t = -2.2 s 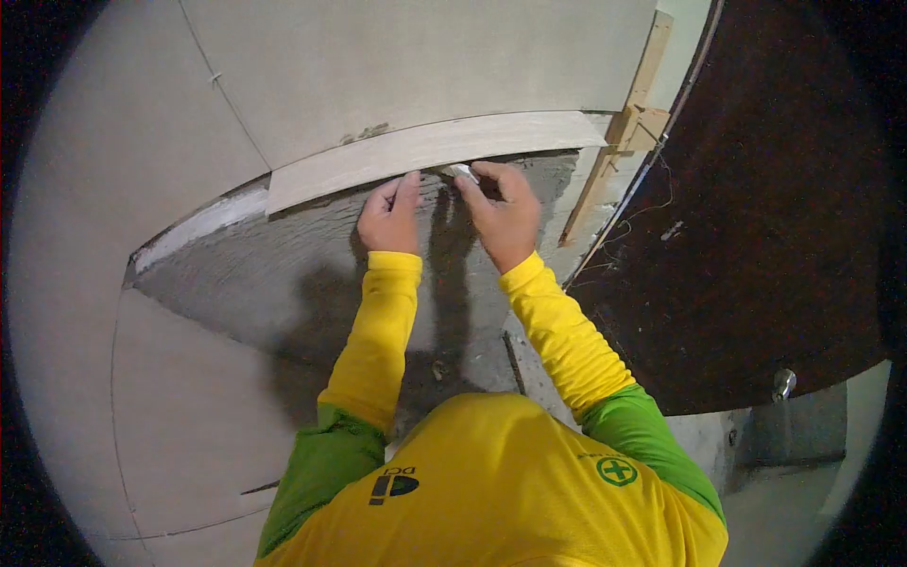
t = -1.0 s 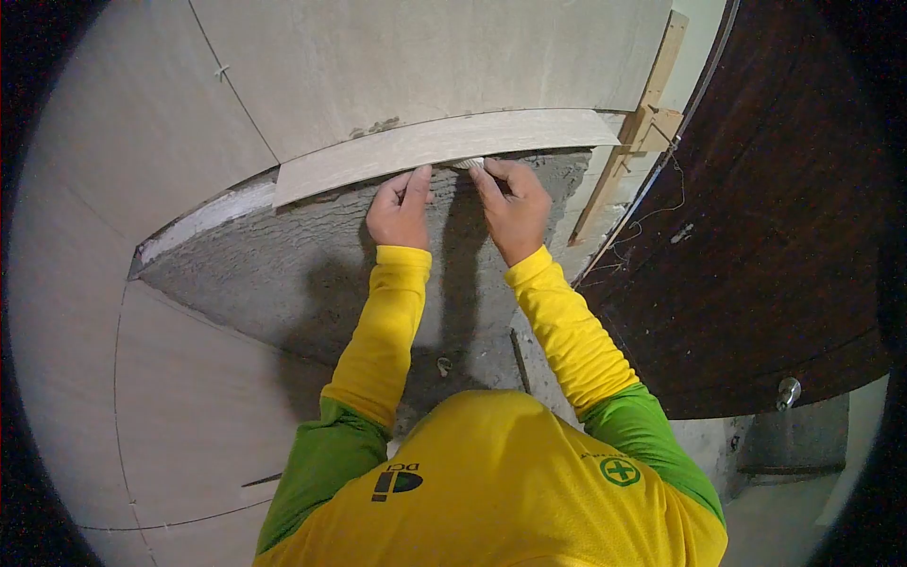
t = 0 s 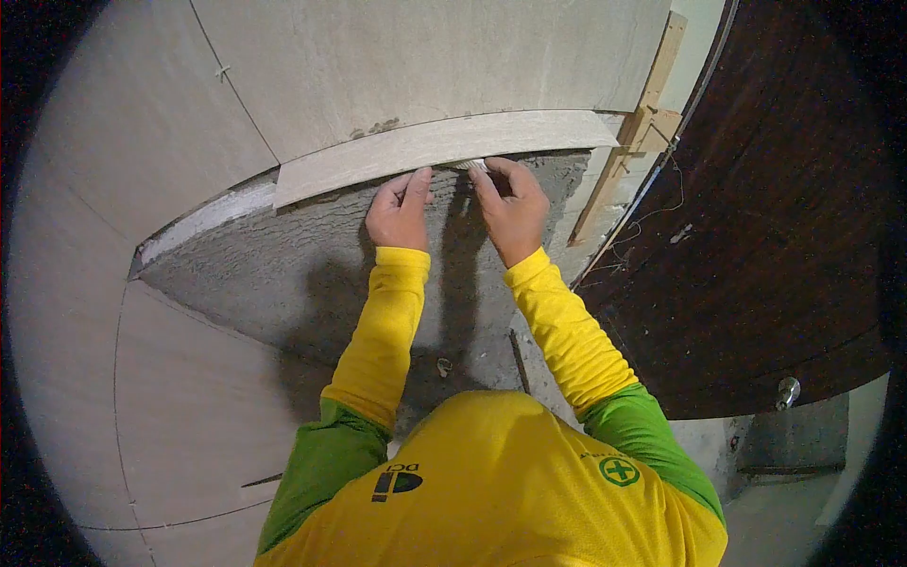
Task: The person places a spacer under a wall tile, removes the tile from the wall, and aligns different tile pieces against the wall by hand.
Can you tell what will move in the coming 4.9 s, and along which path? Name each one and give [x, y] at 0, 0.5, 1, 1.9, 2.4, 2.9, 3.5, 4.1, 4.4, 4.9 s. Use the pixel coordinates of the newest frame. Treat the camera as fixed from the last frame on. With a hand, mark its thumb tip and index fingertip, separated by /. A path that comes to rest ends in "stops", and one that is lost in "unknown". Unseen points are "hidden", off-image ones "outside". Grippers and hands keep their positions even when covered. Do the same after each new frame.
long narrow beige tile strip: [442, 140] [442, 141] [455, 139] [482, 135] [485, 136] [485, 135] [485, 135] [486, 135] [477, 137] [485, 135]
left hand: [423, 172]/[421, 177] [424, 174]/[419, 179] [423, 174]/[416, 178] [404, 175]/[409, 183] [402, 177]/[407, 183] [401, 176]/[407, 185] [405, 177]/[409, 183] [404, 177]/[408, 183] [402, 177]/[406, 183] [428, 198]/[427, 201]

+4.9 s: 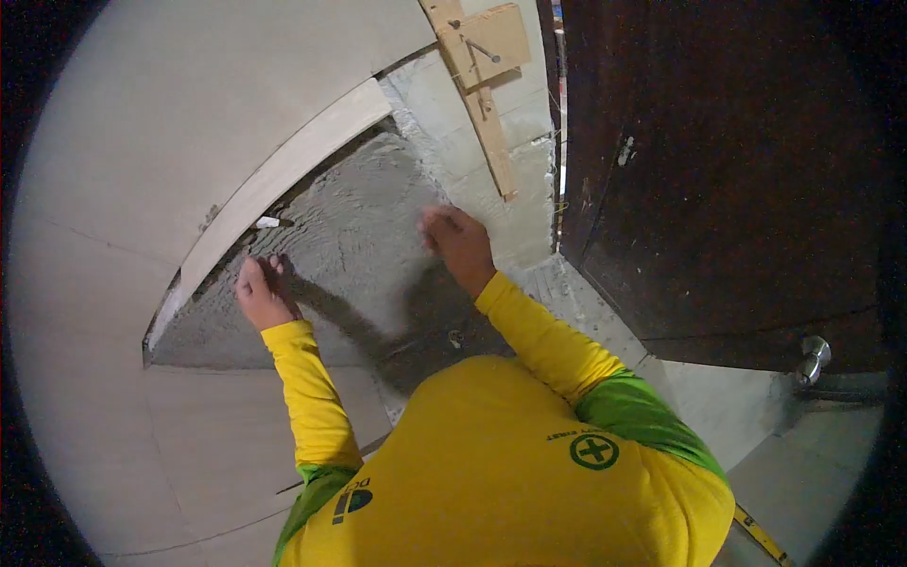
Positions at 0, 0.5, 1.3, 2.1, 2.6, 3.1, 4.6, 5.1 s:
long narrow beige tile strip: [266, 183] [266, 183] [261, 188] [259, 194] [265, 199] [263, 202] [237, 202] [245, 190]
left hand: [249, 263]/[255, 261] [297, 266]/[290, 261] [246, 246]/[216, 265] [198, 303]/[195, 303] [189, 302]/[187, 298] [188, 301]/[186, 295] [187, 306]/[185, 301] [196, 321]/[190, 317]
right hand: [431, 219]/[428, 219] [415, 172]/[410, 164] [392, 123]/[390, 115] [387, 126]/[387, 126] [412, 130]/[405, 110] [393, 110]/[390, 101] [494, 269]/[497, 254] [543, 288]/[551, 274]

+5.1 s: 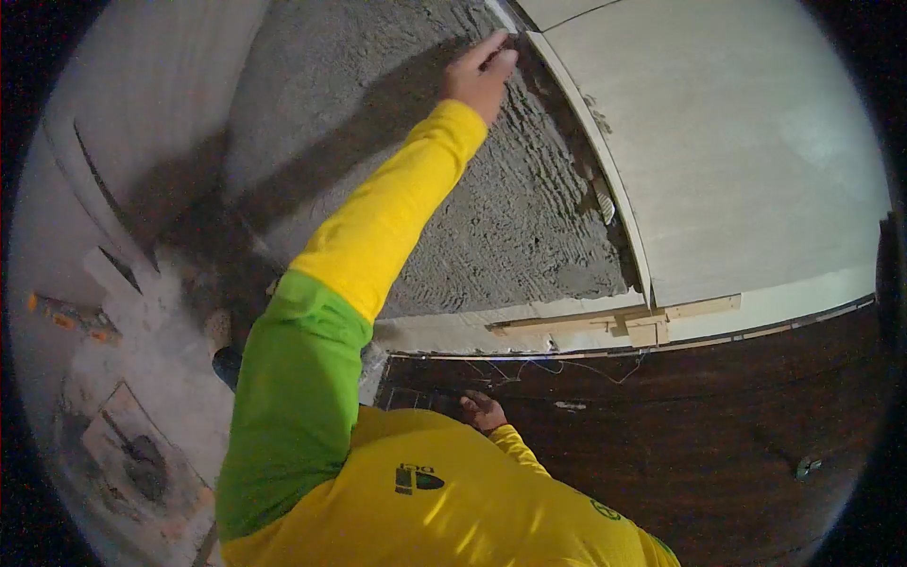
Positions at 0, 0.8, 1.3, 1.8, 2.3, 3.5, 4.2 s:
left hand: [514, 56]/[501, 36] [306, 317]/[300, 309] [266, 332]/[260, 326] [219, 415]/[220, 412] [185, 397]/[187, 397] [207, 318]/[206, 316] [559, 5]/[554, 2]
right hand: [465, 400]/[467, 397] [427, 400]/[427, 396] [406, 426]/[411, 409] [324, 418]/[332, 418] [223, 433]/[232, 434] [285, 454]/[281, 441] [365, 435]/[369, 429]

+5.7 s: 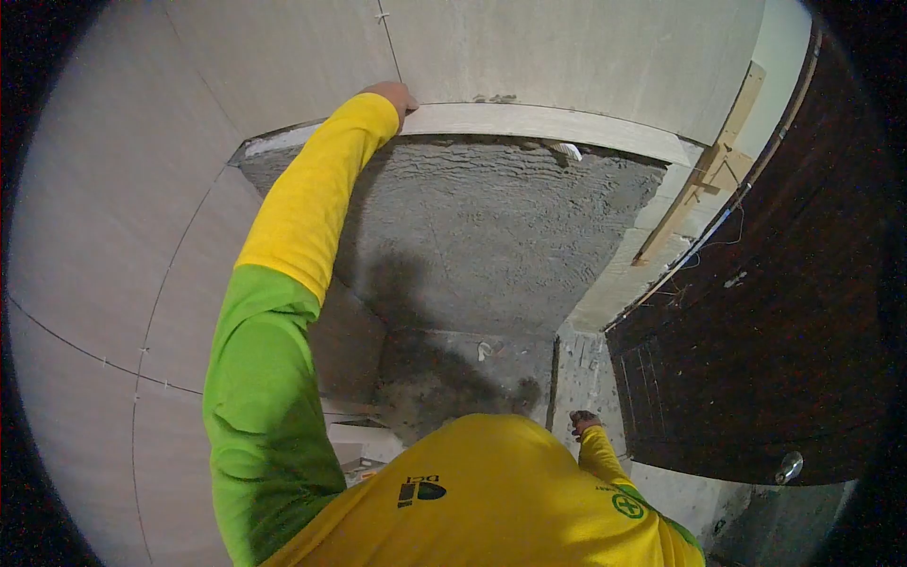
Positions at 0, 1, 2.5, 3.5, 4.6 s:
left hand: [388, 120]/[411, 108] [398, 142]/[410, 111] stops
right hand: [568, 414]/[570, 416] [562, 416]/[567, 418] [596, 280]/[599, 278] [576, 153]/[584, 154] [574, 152]/[587, 156]

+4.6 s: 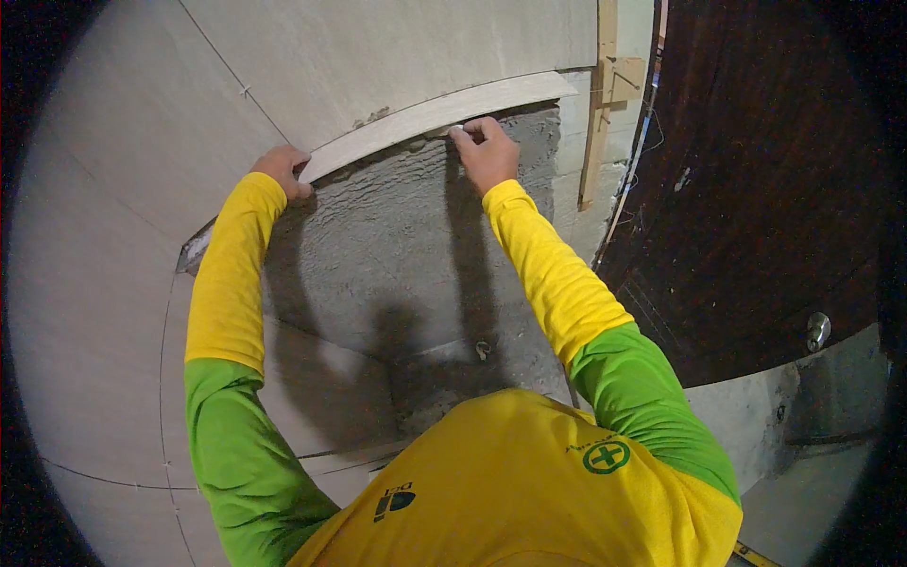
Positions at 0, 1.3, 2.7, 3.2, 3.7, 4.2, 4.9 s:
left hand: [305, 190]/[305, 158] [305, 191]/[304, 159] [308, 190]/[303, 157] [360, 200]/[341, 187] [479, 130]/[461, 94] [505, 124]/[483, 90] [520, 363]/[512, 352]
right hand: [455, 131]/[470, 129] [455, 129]/[470, 129] [480, 183]/[492, 183] [540, 338]/[550, 332] [581, 396]/[591, 389] [590, 387]/[597, 381] [608, 368]/[618, 367]

